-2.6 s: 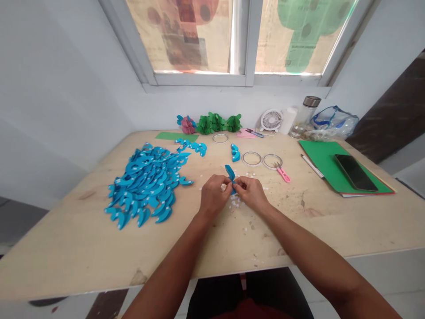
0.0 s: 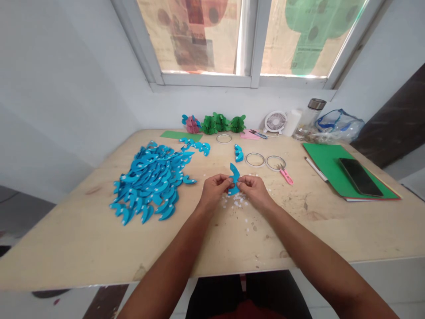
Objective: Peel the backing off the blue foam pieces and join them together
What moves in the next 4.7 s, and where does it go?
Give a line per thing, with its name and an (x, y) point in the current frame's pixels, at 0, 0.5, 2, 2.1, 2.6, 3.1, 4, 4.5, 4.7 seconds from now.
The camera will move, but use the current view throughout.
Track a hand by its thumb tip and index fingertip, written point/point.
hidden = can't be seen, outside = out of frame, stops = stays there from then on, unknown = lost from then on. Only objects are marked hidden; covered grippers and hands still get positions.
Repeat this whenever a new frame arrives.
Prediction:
joined blue foam crescents: (235, 180) (235, 180) (241, 175) stops
right hand: (236, 184)/(235, 187) (237, 185)/(233, 186) (237, 183)/(239, 188) (239, 182)/(239, 187) (239, 182)/(244, 189) stops

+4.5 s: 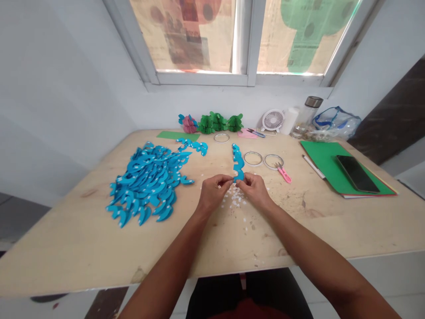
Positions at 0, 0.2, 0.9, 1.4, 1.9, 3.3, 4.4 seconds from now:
left hand: (233, 182)/(235, 182) (232, 182)/(235, 183) (231, 182)/(233, 182) (230, 182)/(233, 183) (230, 182)/(234, 183) (223, 182)/(228, 181) (234, 184)/(232, 184)

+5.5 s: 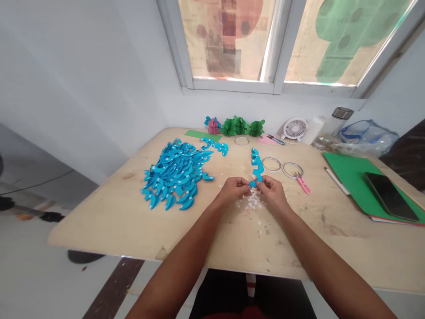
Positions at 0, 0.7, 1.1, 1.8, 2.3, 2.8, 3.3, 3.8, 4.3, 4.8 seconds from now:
joined blue foam crescents: (256, 178) (259, 178) (258, 179) (247, 186) (246, 184) (248, 184) (249, 181) (255, 179) (254, 179) (250, 179)
single blue foam crescent: (208, 178) (213, 178) (207, 168) (235, 183) (241, 183) (242, 181) (243, 179) (247, 173) (248, 172) (246, 179)
left hand: (252, 189)/(252, 190) (215, 180)/(216, 181) (215, 172)/(215, 168) (235, 173)/(232, 175) (244, 173)/(238, 176) unknown
right hand: (257, 183)/(256, 186) (258, 182)/(259, 188) (257, 184)/(256, 189) (249, 196)/(244, 196) (250, 194)/(248, 198) (250, 192)/(249, 197) (251, 189)/(250, 194) (255, 183)/(255, 189) (253, 184)/(254, 191) (250, 187)/(254, 194)

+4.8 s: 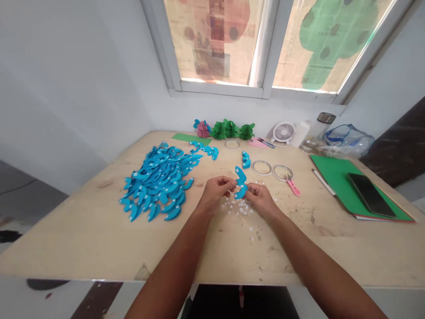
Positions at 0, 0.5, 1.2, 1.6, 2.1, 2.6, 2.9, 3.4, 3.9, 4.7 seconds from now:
left hand: (238, 183)/(236, 185) (238, 182)/(236, 185) (239, 182)/(236, 184) (240, 181)/(235, 179) (239, 183)/(238, 178) (239, 183)/(238, 178) (240, 182)/(239, 178) (242, 183)/(242, 178) stops
right hand: (241, 192)/(245, 199) (240, 192)/(244, 198) (241, 191)/(244, 197) (241, 192)/(244, 197) (241, 194)/(246, 199) (244, 189)/(240, 186) (247, 186)/(241, 187) (246, 186)/(243, 188) (247, 187)/(244, 189) (245, 188)/(244, 191)

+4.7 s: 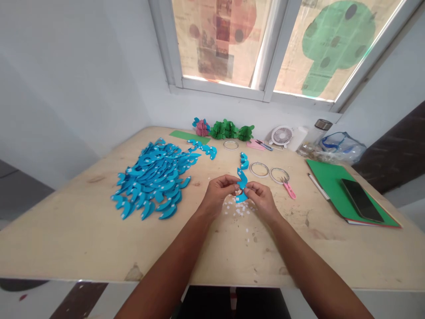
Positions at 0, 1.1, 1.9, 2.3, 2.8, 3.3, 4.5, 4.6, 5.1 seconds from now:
joined blue foam crescents: (242, 186) (245, 192) (242, 202) (242, 203) (243, 195) stops
single blue foam crescent: hidden (242, 191) (238, 198) (238, 199) (240, 191) stops
left hand: (240, 186)/(240, 183) (244, 191)/(243, 187) (240, 190)/(242, 174) (240, 190)/(241, 176) (239, 185)/(236, 180) (239, 185)/(239, 180) (238, 184)/(240, 182) stops

